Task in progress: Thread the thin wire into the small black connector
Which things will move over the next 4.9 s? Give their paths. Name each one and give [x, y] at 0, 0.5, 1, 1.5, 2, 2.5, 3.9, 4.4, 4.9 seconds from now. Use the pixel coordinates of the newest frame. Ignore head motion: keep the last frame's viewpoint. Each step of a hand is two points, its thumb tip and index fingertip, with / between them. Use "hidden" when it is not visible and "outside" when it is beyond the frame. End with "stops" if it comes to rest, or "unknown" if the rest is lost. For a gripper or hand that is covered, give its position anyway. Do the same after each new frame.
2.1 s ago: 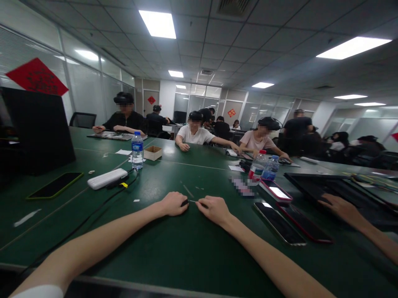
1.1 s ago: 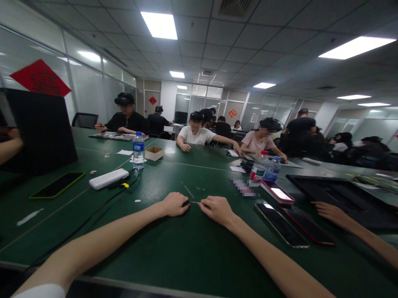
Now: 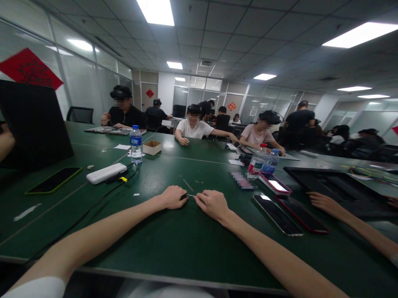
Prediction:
thin wire: [191, 195] [184, 206] [191, 196] [192, 195] [185, 207] [192, 197] stops
right hand: [197, 197]/[198, 198] [191, 206]/[193, 206] [196, 198]/[200, 199] [197, 197]/[199, 199] [193, 206]/[194, 206] [196, 198]/[198, 199] [200, 193]/[200, 196] [198, 196]/[200, 198] [198, 196]/[201, 199]

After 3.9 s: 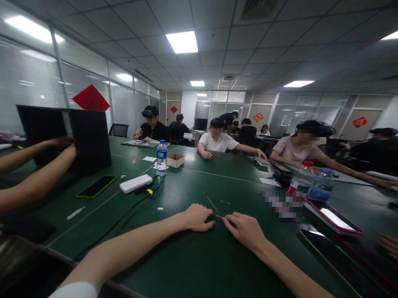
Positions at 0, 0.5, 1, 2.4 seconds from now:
thin wire: [219, 216] [218, 220] [218, 220] [209, 234]
right hand: [226, 219]/[226, 222] [224, 222]/[226, 224] [225, 222]/[227, 226] [217, 235]/[217, 236]

